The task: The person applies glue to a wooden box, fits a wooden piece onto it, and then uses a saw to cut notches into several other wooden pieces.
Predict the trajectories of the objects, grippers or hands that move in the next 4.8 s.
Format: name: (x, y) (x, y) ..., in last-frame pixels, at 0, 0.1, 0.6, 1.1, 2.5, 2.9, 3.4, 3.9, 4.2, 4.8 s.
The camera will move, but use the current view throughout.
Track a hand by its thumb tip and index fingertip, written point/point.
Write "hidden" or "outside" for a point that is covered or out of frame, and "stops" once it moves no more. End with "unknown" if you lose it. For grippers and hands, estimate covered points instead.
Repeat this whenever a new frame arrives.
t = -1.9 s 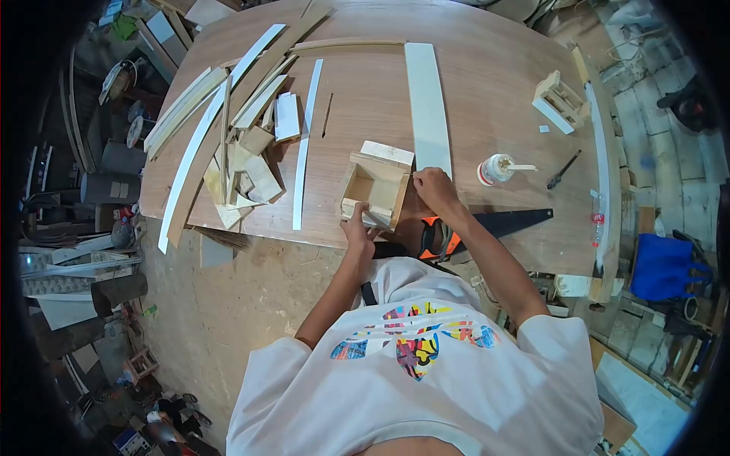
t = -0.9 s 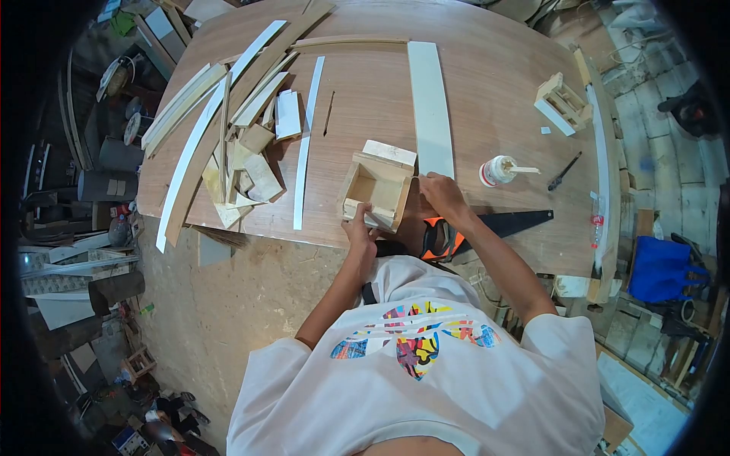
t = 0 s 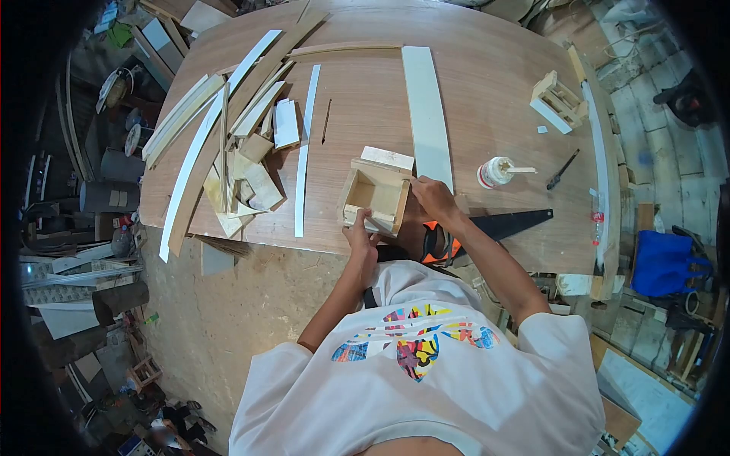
long dark flexible strip: hidden hidden (412, 181) (413, 182) (420, 181) (394, 194) (398, 193) stops
left hand: (369, 210)/(354, 215) (369, 210)/(356, 213) (370, 211)/(354, 216) (370, 210)/(355, 214) (338, 209)/(330, 204) (347, 213)/(335, 211) stops
right hand: (416, 187)/(416, 186) (417, 189)/(417, 186) (421, 188)/(421, 187) (421, 189)/(421, 189) (414, 175)/(415, 175) (399, 195)/(403, 192) (401, 199)/(405, 197) stops

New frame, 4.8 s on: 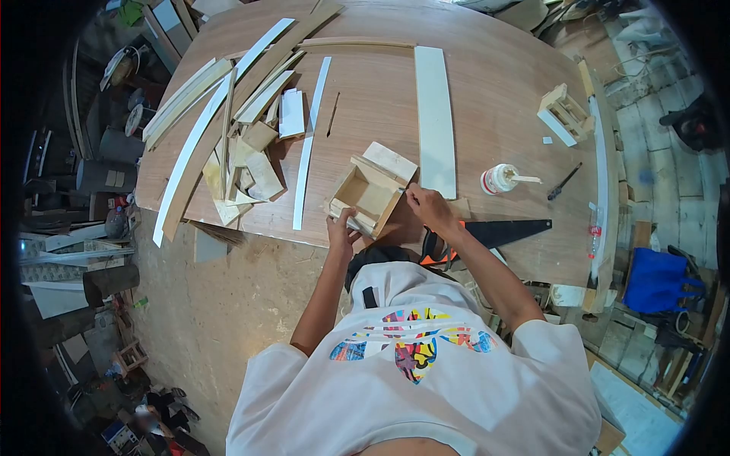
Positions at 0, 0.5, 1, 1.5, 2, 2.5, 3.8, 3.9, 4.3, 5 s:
long dark flexible strip: (404, 190) hidden hidden hidden (407, 189) (409, 189) (399, 196) (402, 197) (400, 195) (389, 206)
left hand: (354, 210)/(340, 208) (355, 210)/(340, 209) (353, 209)/(341, 208) (353, 208)/(341, 208) (354, 208)/(342, 208) (355, 209)/(344, 207) (353, 210)/(341, 207) (353, 210)/(342, 207) (353, 210)/(342, 206) (366, 195)/(345, 199)
right hand: (410, 196)/(413, 194) (409, 196)/(407, 193) (409, 200)/(411, 197) (409, 200)/(413, 199) (412, 199)/(416, 198) (418, 197)/(422, 198) (408, 194)/(413, 197) (411, 197)/(416, 200) (406, 192)/(410, 195) (414, 217)/(405, 210)

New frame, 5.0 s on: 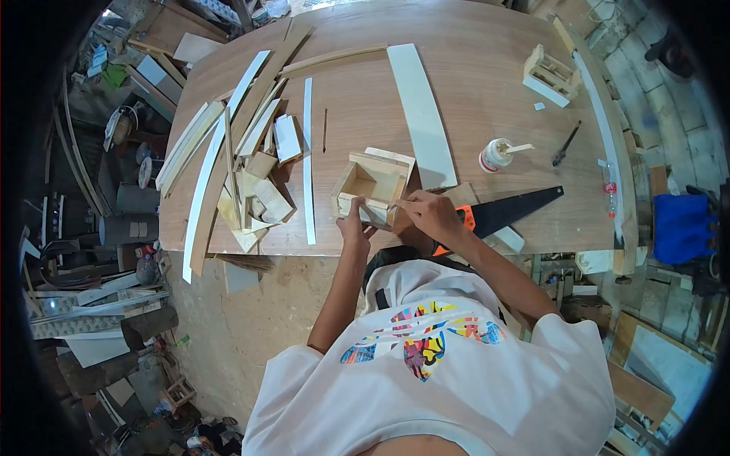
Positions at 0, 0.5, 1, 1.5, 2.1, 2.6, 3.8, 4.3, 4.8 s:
small open wooden box: (373, 188) (374, 189) (350, 189) stops
long dark flexible strip: (396, 205) (406, 198) (514, 238) (518, 245) (402, 68) (298, 104) (306, 100) stops
left hand: (364, 198)/(349, 207) (359, 205)/(352, 208) (316, 204)/(320, 205) (303, 199)/(318, 205) (293, 206)/(304, 205) (272, 229)/(276, 226) (289, 153)/(295, 157) (286, 145)/(295, 149) (274, 166)/(282, 175)
right hand: (410, 209)/(400, 204) (419, 201)/(410, 194) (515, 220)/(513, 215) (519, 222)/(518, 216) (310, 34)/(318, 24) (268, 151)/(261, 144) (433, 308)/(433, 309) (425, 281)/(424, 283) (342, 203)/(340, 183)

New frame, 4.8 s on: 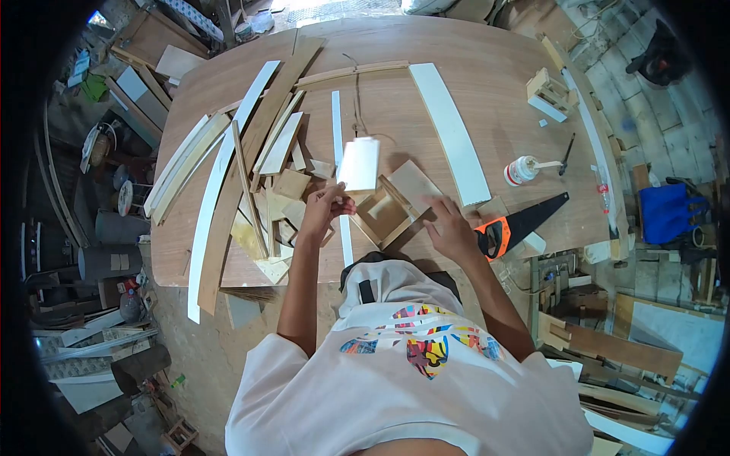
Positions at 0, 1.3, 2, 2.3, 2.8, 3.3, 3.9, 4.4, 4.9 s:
short rectangular pale wooden board: (359, 164) (423, 238) (404, 243) (401, 242) (401, 239) (401, 238) (401, 239) (397, 242) (396, 244)
left hand: (340, 183)/(346, 194) (323, 251)/(330, 251) (360, 259)/(364, 262) (386, 254)/(381, 267) (388, 244)/(385, 258) (387, 244)/(386, 255) (388, 246)/(386, 260) (339, 279)/(349, 283) (357, 270)/(364, 274)
right hand: (427, 222)/(425, 201) (439, 232)/(431, 228) (413, 235)/(409, 229) stops

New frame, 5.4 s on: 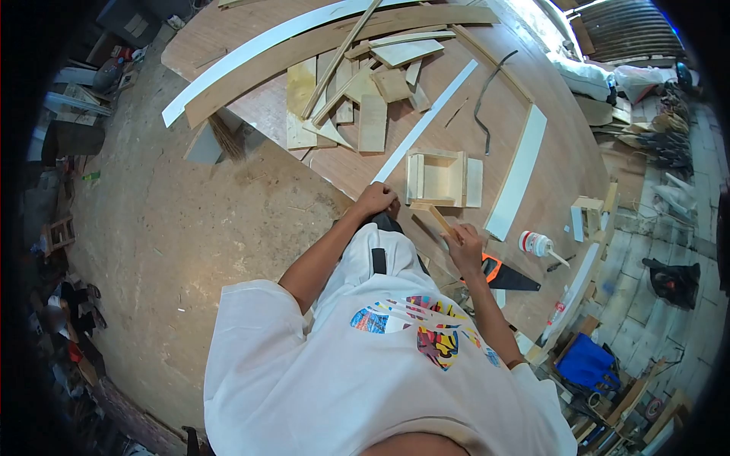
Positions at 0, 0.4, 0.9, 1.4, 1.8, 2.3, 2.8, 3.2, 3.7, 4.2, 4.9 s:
short rectangular pale wooden board: (440, 225) (426, 210) (407, 195) (410, 189) (411, 188) (420, 193) (433, 200) (434, 196) (432, 193) stops
left hand: (395, 195)/(394, 202) (439, 193)/(429, 183) (411, 172)/(411, 177) (414, 172)/(412, 178) (418, 174)/(412, 181) (427, 182)/(421, 177) (438, 192)/(418, 182) (436, 190)/(419, 183) (434, 186)/(418, 180) (433, 183)/(418, 178) (430, 180)/(416, 175)
right hand: (444, 237)/(452, 228) (432, 210)/(442, 209) (405, 191)/(416, 190) (408, 191)/(419, 188) (409, 191)/(421, 186) (422, 201)/(432, 193) (433, 229)/(443, 229) (435, 227)/(440, 226) (433, 223)/(440, 224) stops

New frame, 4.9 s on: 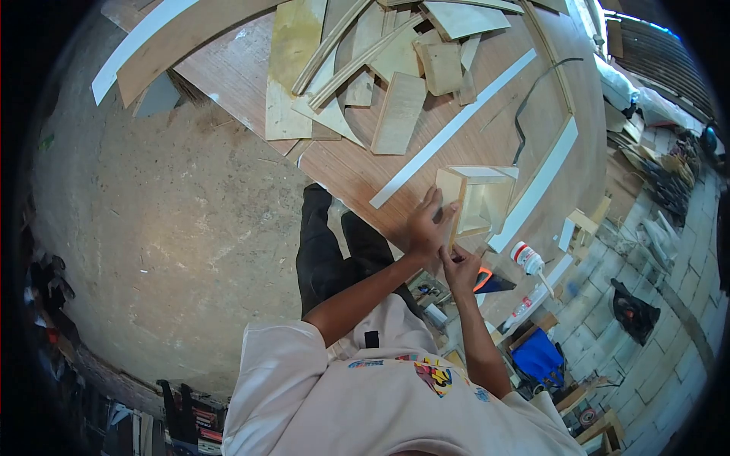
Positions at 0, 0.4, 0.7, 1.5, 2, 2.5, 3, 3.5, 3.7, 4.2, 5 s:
small open wooden box: (484, 203) (484, 203) (484, 203) (509, 228) (488, 206) (480, 195) (478, 200) (476, 219) stops
short rectangular pale wooden board: (449, 212) (436, 223) (435, 220) (503, 282) (477, 323) (443, 314) (436, 311) (411, 305) (401, 300) (419, 303) (502, 257)
left hand: (456, 208)/(438, 191) (431, 205)/(423, 195) (428, 206)/(418, 202) (521, 239)/(502, 243) (507, 212)/(519, 214) (492, 201)/(495, 205) (492, 205)/(494, 211) (497, 221)/(504, 230) (492, 169)/(502, 164) (402, 181)/(402, 170) (390, 193)/(388, 190)
right hand: (443, 247)/(448, 247) (439, 256)/(433, 257) (449, 248)/(442, 245) (498, 298)/(491, 276) (466, 335)/(469, 311) (435, 317)/(437, 303) (426, 314)/(426, 301) (405, 307)/(402, 301) (392, 306)/(390, 301) (407, 322)/(403, 321) (498, 276)/(503, 267)

